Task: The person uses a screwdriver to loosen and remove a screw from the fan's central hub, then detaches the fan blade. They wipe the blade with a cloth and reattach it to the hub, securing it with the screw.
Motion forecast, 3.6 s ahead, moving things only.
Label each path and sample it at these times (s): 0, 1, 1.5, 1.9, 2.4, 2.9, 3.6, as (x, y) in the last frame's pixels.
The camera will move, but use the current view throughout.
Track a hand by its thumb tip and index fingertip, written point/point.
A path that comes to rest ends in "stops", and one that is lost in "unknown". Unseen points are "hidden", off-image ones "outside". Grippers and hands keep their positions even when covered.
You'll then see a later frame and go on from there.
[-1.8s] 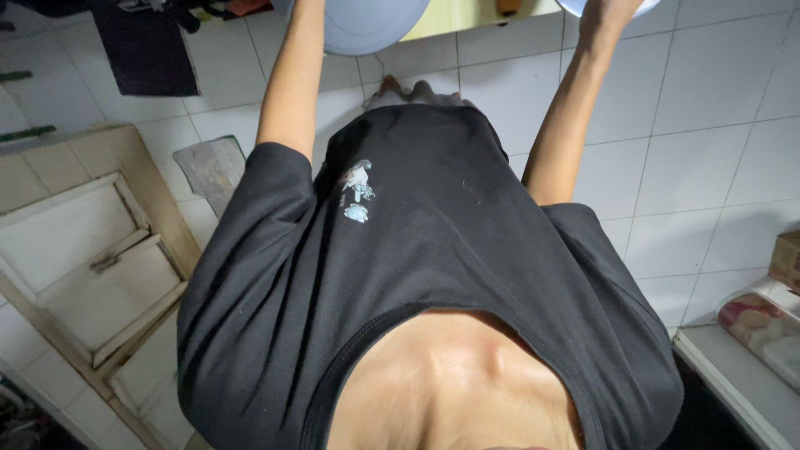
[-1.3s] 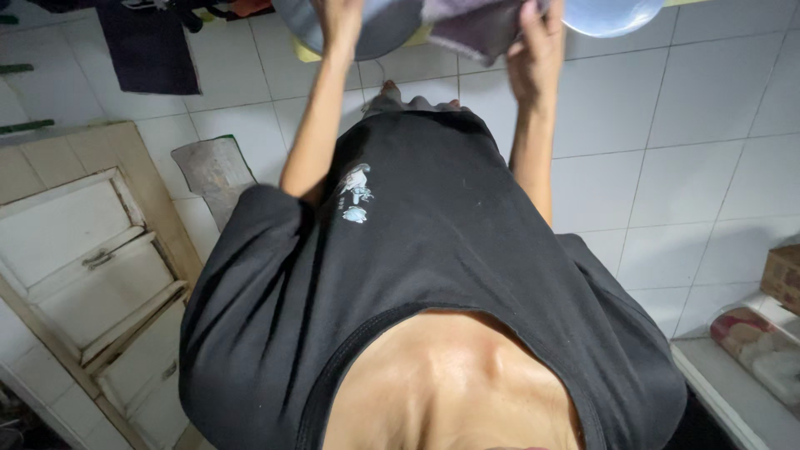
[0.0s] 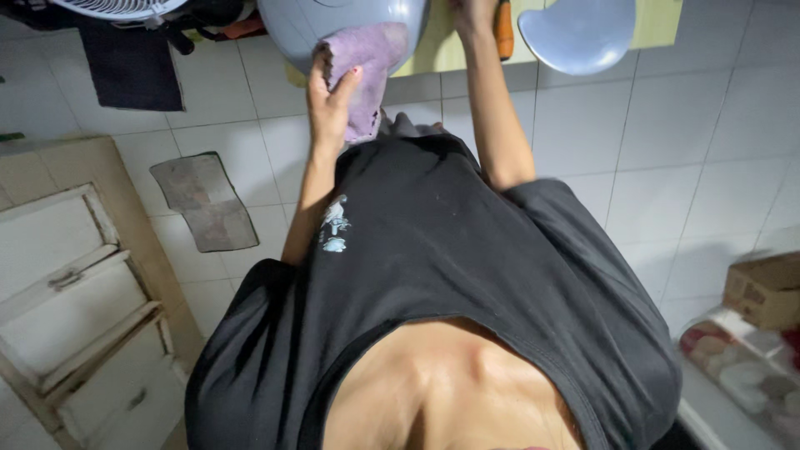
purple cloth: (365, 69) (490, 68) (458, 75) (429, 80) (389, 88) (422, 113) (415, 111)
round pale blue slotted fan motor cover: hidden (520, 64) (494, 75) (509, 95) (509, 102) (506, 115) (510, 119)
left hand: (358, 69)/(342, 40) (496, 38)/(490, 22) unknown
right hand: outside (564, 54)/(551, 45) (547, 75)/(545, 66) (545, 79)/(534, 81) (576, 98)/(551, 102) (572, 112)/(544, 114) (578, 118)/(542, 128)

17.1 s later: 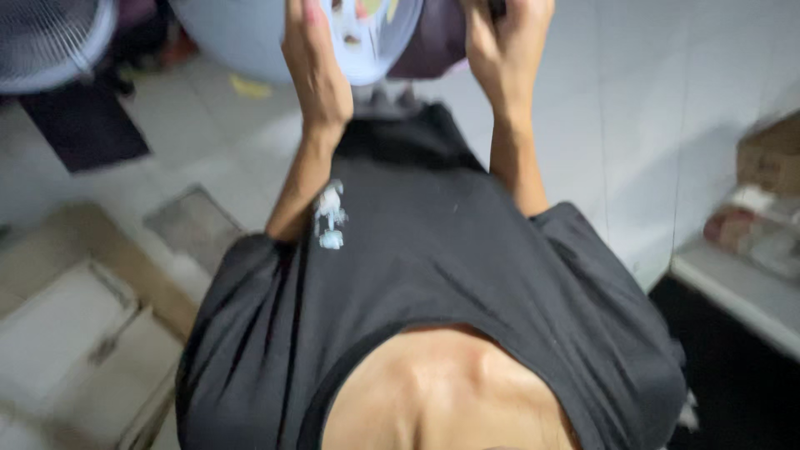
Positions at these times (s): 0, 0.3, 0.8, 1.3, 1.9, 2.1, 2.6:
round pale blue slotted fan motor cover: (372, 25) outside outside outside outside outside outside
left hand: (314, 19)/(328, 2) (397, 32)/outside (393, 59)/outside (406, 81)/outside (399, 82)/outside (393, 74)/outside (398, 59)/outside

